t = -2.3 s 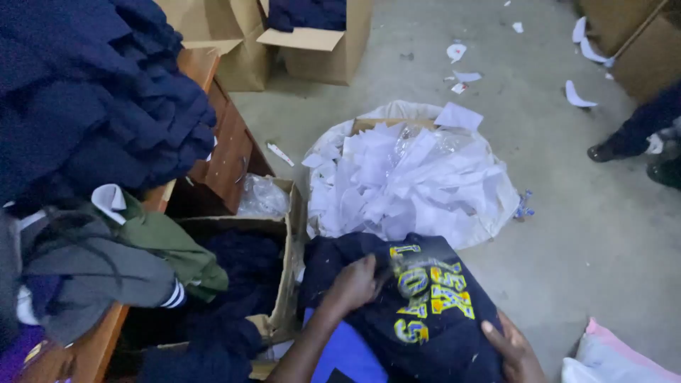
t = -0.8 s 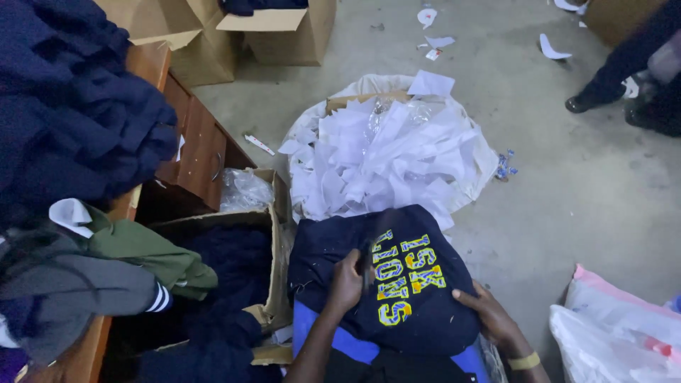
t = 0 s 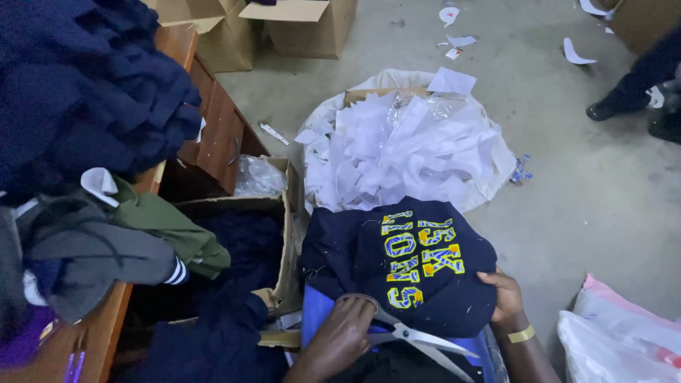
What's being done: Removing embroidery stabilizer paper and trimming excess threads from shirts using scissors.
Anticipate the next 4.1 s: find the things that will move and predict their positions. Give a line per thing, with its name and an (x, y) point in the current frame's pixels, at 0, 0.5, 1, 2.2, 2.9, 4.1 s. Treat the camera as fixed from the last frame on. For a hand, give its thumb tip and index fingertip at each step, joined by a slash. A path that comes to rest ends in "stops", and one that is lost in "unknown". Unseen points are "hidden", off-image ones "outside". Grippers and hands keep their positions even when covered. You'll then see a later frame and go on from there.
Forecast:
navy shirt with ISK LIONS embroidery: (404, 266) hidden hidden (404, 290) stops
large black-handled scissors: (404, 333) (370, 353) (348, 369) stops
purple thread snips: (76, 360) (76, 360) (83, 337) (395, 304) (400, 312) (416, 317)
left hand: (363, 342)/(374, 317) (369, 332)/(373, 329) (103, 352)/(84, 344) (399, 313)/(406, 294) (400, 311)/(413, 301) (416, 321)/(426, 307)

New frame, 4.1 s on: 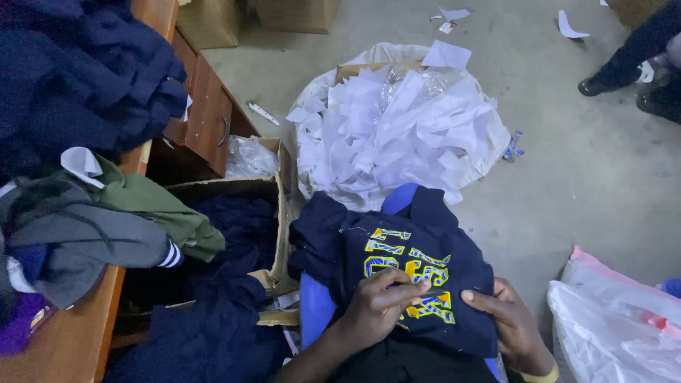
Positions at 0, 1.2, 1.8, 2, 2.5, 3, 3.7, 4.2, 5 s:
navy shirt with ISK LIONS embroidery: (404, 271) (403, 274) (402, 272) (404, 271) (407, 257) (379, 267) (384, 270) (393, 271) (399, 258)
purple thread snips: (417, 292) (397, 283) (412, 296) (414, 296) (272, 258) (370, 279) (384, 285) (384, 285) (356, 274)
left hand: (417, 296)/(427, 281) (394, 285)/(400, 272) (415, 299)/(413, 278) (416, 299)/(421, 283) (284, 263)/(275, 247) (367, 286)/(368, 271) (380, 286)/(387, 277) (384, 290)/(381, 272) (363, 271)/(364, 251)
right hand: (461, 293)/(447, 281) (478, 304)/(427, 272) (469, 323)/(438, 282) (458, 329)/(443, 288) (457, 267)/(457, 248) (412, 279)/(405, 263) (428, 281)/(418, 266) (443, 297)/(439, 270) (457, 266)/(437, 262)

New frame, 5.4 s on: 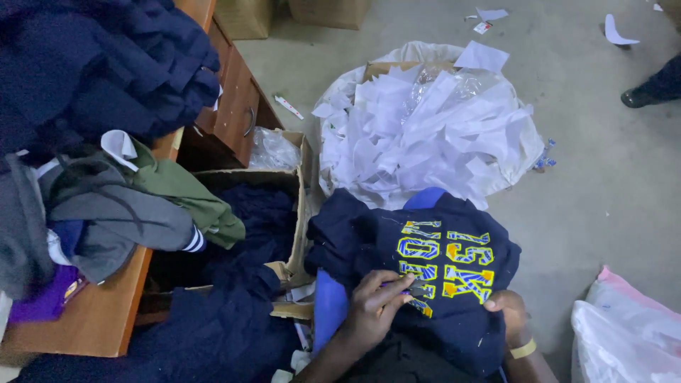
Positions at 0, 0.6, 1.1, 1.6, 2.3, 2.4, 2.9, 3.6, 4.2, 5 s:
navy shirt with ISK LIONS embroidery: (426, 266) (433, 254) (422, 258) (410, 263) (379, 276) (376, 277) (388, 262) (415, 234) (394, 239) (413, 258)
purple thread snips: (406, 287) (269, 265) (68, 338) (103, 313) stops
left hand: (410, 295)/(411, 275) (268, 272)/(261, 255) (80, 335)/(78, 343) (363, 311)/(354, 263) (317, 256)/(352, 234) (305, 247)/(337, 225) (357, 225)/(353, 216) (415, 281)/(411, 286) (398, 236)/(398, 227) (278, 236)/(279, 230)
right hand: (483, 298)/(454, 270) (490, 273)/(486, 257) unknown

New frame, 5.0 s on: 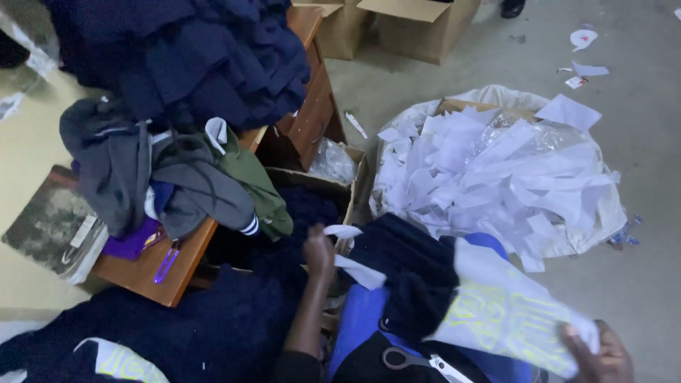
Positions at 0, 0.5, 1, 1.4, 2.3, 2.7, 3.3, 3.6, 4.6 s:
navy shirt with ISK LIONS embroidery: (447, 293) (419, 260) (433, 269) (434, 259) (430, 262) (426, 267) (423, 263) (426, 270) (424, 269)
large black-handled scissors: (436, 363) (436, 363) (436, 363) (436, 363) (436, 363) (436, 363) (436, 363) (432, 354) (396, 326)
torn white stabilizer paper strip: (353, 264) (452, 340) (461, 352) (458, 338) hidden hidden hidden hidden hidden
torn white stabilizer paper strip: hidden hidden hidden outside (535, 175) (535, 175) (535, 175) (535, 175) hidden
left hand: (322, 232)/(324, 227) (484, 286)/(480, 273) (494, 309)/(490, 294) (492, 308)/(490, 288) (387, 286)/(391, 285) (439, 285)/(428, 282) (402, 285)/(420, 284) (399, 344)/(405, 343) (376, 368)/(372, 355)
right hand: (564, 324)/(570, 342) (482, 289)/(479, 288) (508, 314)/(514, 341) (589, 324)/(594, 355) (517, 223)/(512, 224) (463, 348)/(440, 320) (442, 319)/(446, 326) (490, 301)/(481, 298) (474, 301)/(472, 310)

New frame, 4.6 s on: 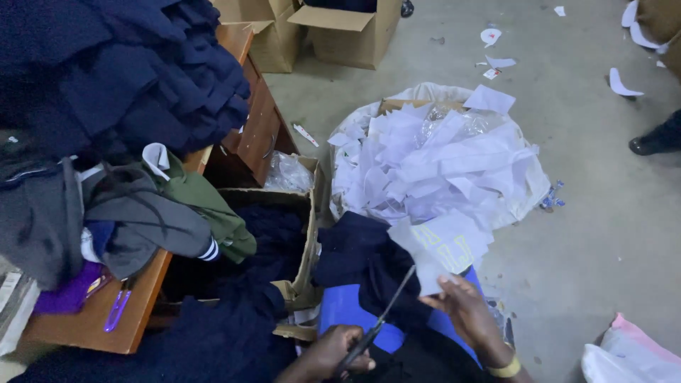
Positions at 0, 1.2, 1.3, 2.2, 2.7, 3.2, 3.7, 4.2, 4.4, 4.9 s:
navy shirt with ISK LIONS embroidery: (394, 261) (385, 259) (384, 259) (382, 257) (381, 254) (385, 256) (395, 256) (397, 260) (392, 260) (405, 254)
large black-handled scissors: (379, 321) (384, 329) (385, 330) (392, 316) (387, 307) (398, 306) (388, 266) (393, 263) (403, 257) (399, 200)
white stabilizer paper offcut: hidden hidden hidden hidden hidden (424, 303) (425, 297) (448, 287) (480, 210) hidden
left hand: (367, 368)/(362, 356) (369, 368)/(359, 359) (368, 365)/(359, 360) (381, 353)/(373, 347) (372, 345)/(364, 331) (386, 346)/(382, 340) (386, 296)/(384, 297) (405, 267)/(404, 261) (407, 282)/(402, 276) (408, 223)/(403, 219)
right hand: (443, 280)/(444, 289) (420, 286)/(414, 283) (418, 289)/(410, 284) (402, 320)/(394, 314) (409, 291)/(407, 280) (412, 306)/(417, 280) (423, 314)/(420, 297) (459, 261)/(452, 265) (502, 187)/(491, 189) (414, 290)/(404, 263)

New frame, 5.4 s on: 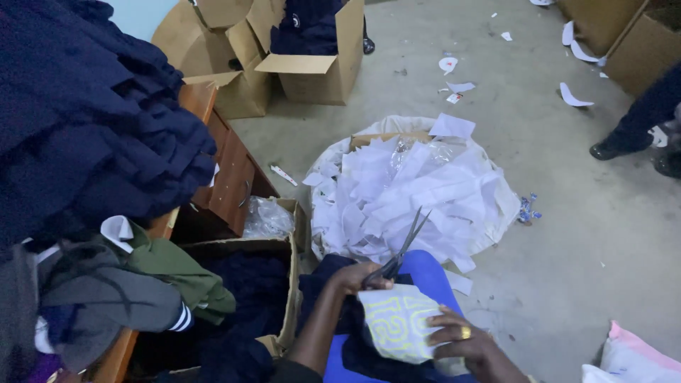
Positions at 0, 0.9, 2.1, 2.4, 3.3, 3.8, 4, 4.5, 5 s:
navy shirt with ISK LIONS embroidery: (383, 319) (419, 306) (450, 324) (447, 323) (442, 324) (446, 326) (446, 319) (440, 320) (429, 315)
large black-handled scissors: (396, 261) (302, 316) (380, 301) (344, 301) (332, 301) (363, 276) (356, 291) outside (401, 367)
left hand: (393, 285)/(387, 285) (348, 365)/(345, 347) (412, 330)/(392, 306) (377, 313)/(378, 307) (375, 317)/(367, 304) (376, 299)/(373, 294) (382, 310)/(371, 304) outside outside
right hand: (451, 358)/(430, 357) (458, 314)/(478, 288) (438, 328)/(421, 309) (451, 368)/(414, 327) (440, 361)/(431, 349) (432, 360)/(454, 376) (454, 343)/(458, 362) (448, 317)/(430, 319) (441, 339)/(430, 335)

